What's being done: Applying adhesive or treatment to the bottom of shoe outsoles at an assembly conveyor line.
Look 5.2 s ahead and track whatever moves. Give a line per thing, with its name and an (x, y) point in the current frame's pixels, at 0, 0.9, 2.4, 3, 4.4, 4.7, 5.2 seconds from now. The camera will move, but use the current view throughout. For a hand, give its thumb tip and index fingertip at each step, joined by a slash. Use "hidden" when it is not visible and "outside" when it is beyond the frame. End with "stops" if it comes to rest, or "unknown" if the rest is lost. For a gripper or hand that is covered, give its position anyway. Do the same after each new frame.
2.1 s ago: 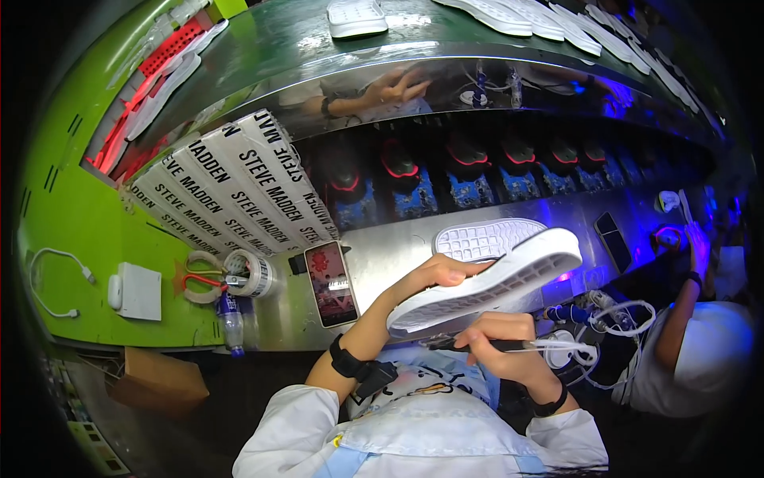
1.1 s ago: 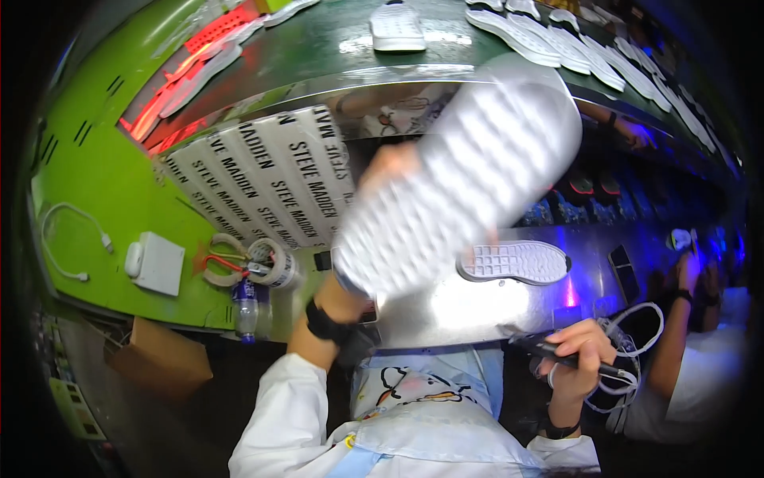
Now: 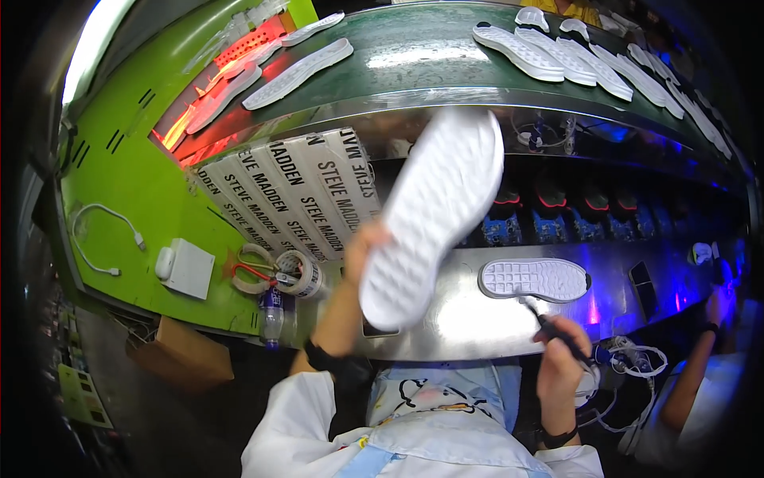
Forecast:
black adhesive brush with tube: (559, 335) (457, 373) (461, 375) (496, 337) (488, 369) (492, 369) (528, 358)
white shoe outsole: (432, 215) (464, 281) (472, 286) (485, 274) (506, 301) (513, 316) (498, 326)
left hand: (364, 230)/(411, 222) (439, 280)/(475, 280) (456, 281)/(493, 277) (453, 272)/(497, 274) (487, 284)/(514, 301) (510, 299)/(520, 311) (512, 305)/(517, 316)
right hand: (551, 347)/(553, 321) (453, 372)/(445, 361) (459, 375)/(451, 364) (505, 326)/(487, 333) (476, 372)/(475, 362) (477, 369)/(475, 366) (518, 368)/(513, 365)

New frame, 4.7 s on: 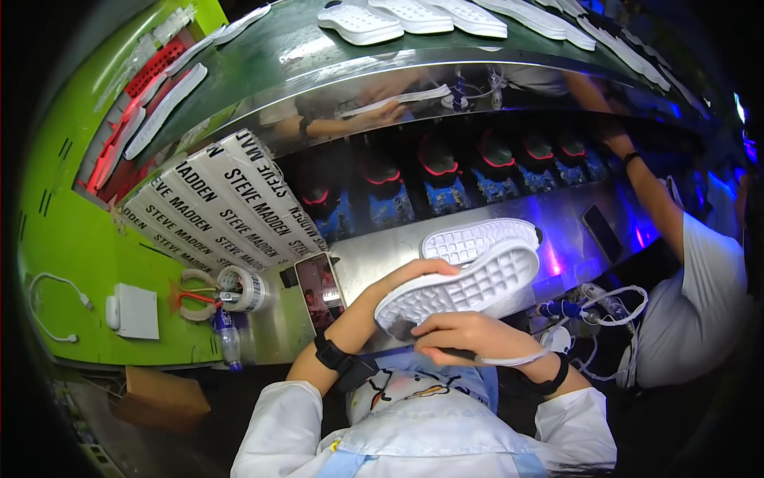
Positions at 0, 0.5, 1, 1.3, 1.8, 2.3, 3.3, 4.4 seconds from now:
black adhesive brush with tube: (446, 348) (484, 328) (536, 297) (524, 294) (505, 287) (476, 289) (450, 352) (453, 326)
white shoe outsole: (458, 288) (445, 301) (225, 90) (167, 100) stops
white shoe outsole: (359, 23) (359, 23) (359, 23) (359, 23) (313, 24) (431, 295) (465, 304) (425, 257)
left hand: (451, 270)/(466, 280) (455, 277)/(465, 285) (248, 115)/(283, 96) (298, 29)/(278, 45) (286, 32)/(279, 29) (398, 289)/(437, 291) (450, 269)/(470, 280) (402, 250)/(445, 240)
right hand: (430, 351)/(428, 348) (476, 340)/(470, 338) (561, 305)/(539, 300) (513, 300)/(519, 283) (497, 297)/(497, 275) (460, 296)/(461, 280) (445, 362)/(431, 354) (431, 342)/(425, 330)

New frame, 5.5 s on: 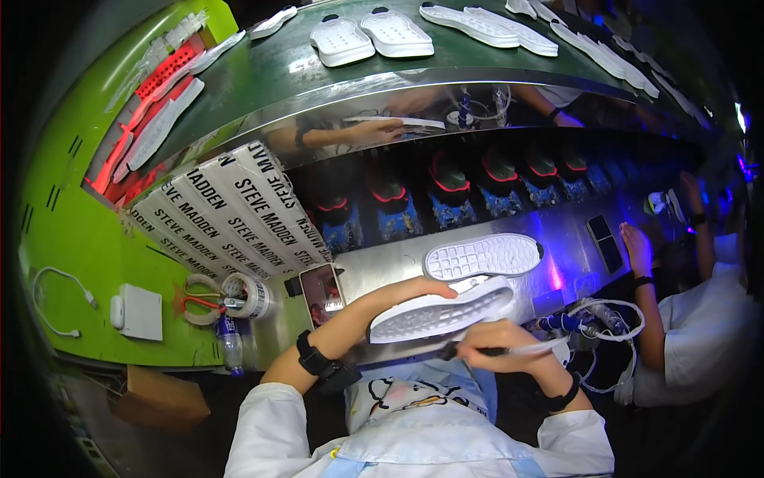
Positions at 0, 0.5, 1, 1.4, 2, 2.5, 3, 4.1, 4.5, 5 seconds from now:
black adhesive brush with tube: (489, 350) (488, 323) (513, 300) (534, 283) (427, 350) (441, 373) (460, 328) (452, 345) (475, 352) (509, 337)
white shoe outsole: (442, 313) (416, 247) (186, 96) stops
white shoe outsole: (341, 39) (341, 39) (327, 44) (362, 218) (422, 288) (455, 323) (414, 310) (421, 267) (471, 299) (455, 315)
left hand: (456, 289)/(461, 299) (398, 228)/(434, 236) (320, 42)/(305, 52) (324, 242)/(340, 204) (390, 289)/(426, 282) (440, 290)/(458, 302) (378, 293)/(414, 279) (395, 262)/(439, 256) (458, 283)/(482, 298) (469, 294)/(472, 307)
right hand: (466, 356)/(463, 354) (504, 318)/(489, 318) (506, 312)/(513, 291) (533, 300)/(534, 277) (425, 354)/(419, 342) (438, 379)/(425, 370) (458, 338)/(453, 322) (433, 353)/(425, 357) (460, 355)/(456, 355) (498, 341)/(494, 342)

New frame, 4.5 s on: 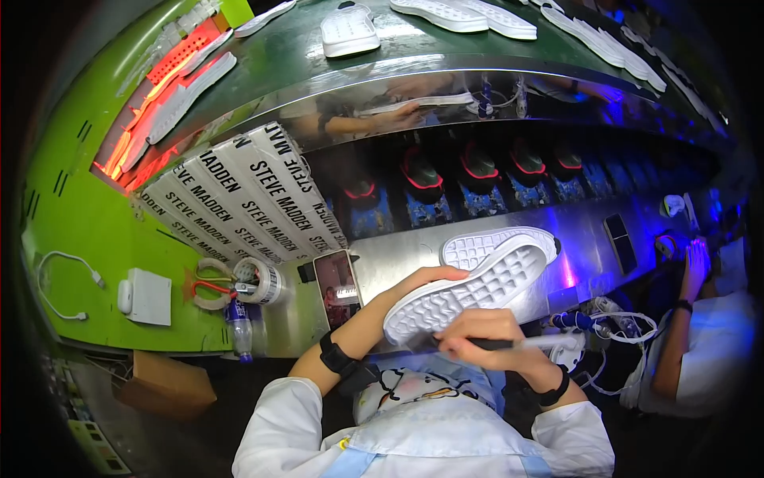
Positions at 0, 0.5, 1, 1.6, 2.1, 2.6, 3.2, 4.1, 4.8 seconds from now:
black adhesive brush with tube: (468, 342) (503, 329) (546, 297) (537, 290) (506, 312) (432, 367) (472, 373) (446, 352) (491, 349)
white shoe outsole: (468, 290) (452, 306) (301, 110) (203, 84) stops
white shoe outsole: (349, 30) (349, 30) (349, 30) (338, 30) (450, 303) (430, 270) (437, 335) (433, 272) (481, 283)
left hand: (456, 275)/(479, 290) (467, 286)/(470, 299) (306, 116)/(347, 96) (326, 31)/(318, 29) (412, 306)/(453, 302) (398, 277)/(439, 275) (462, 328)/(466, 333) (408, 266)/(457, 257) (452, 268)/(490, 276)
right hand: (454, 344)/(450, 345) (492, 333)/(489, 334) (578, 303)/(546, 304) (530, 298)/(537, 276) (486, 319)/(487, 305) (433, 361)/(426, 351) (470, 370)/(460, 367) (429, 362)/(423, 352) (461, 350)/(455, 350)

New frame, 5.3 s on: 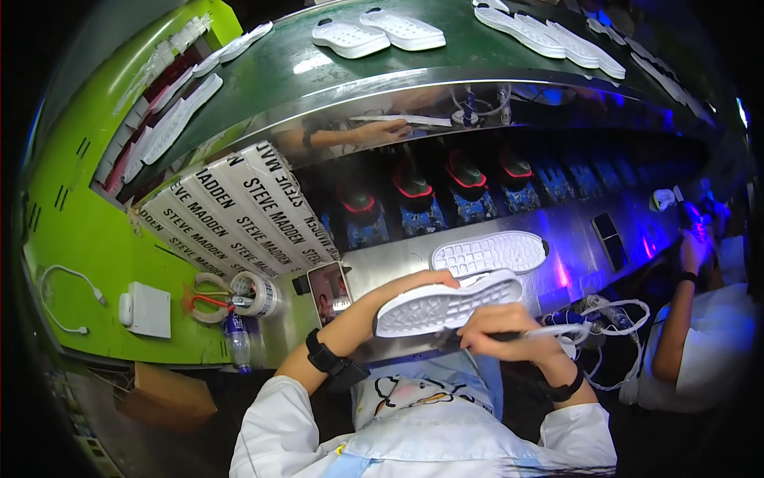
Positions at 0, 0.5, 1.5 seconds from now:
black adhesive brush with tube: (492, 337) (496, 337) (518, 312)
white shoe outsole: (449, 306) (361, 187) (214, 84)
white shoe outsole: (350, 37) (350, 37) (364, 246)
left hand: (446, 279)/(459, 289) (333, 178)/(380, 167) (309, 263)/(351, 237)
right hand: (473, 343)/(469, 340) (516, 342)/(498, 336) (496, 322)/(493, 302)

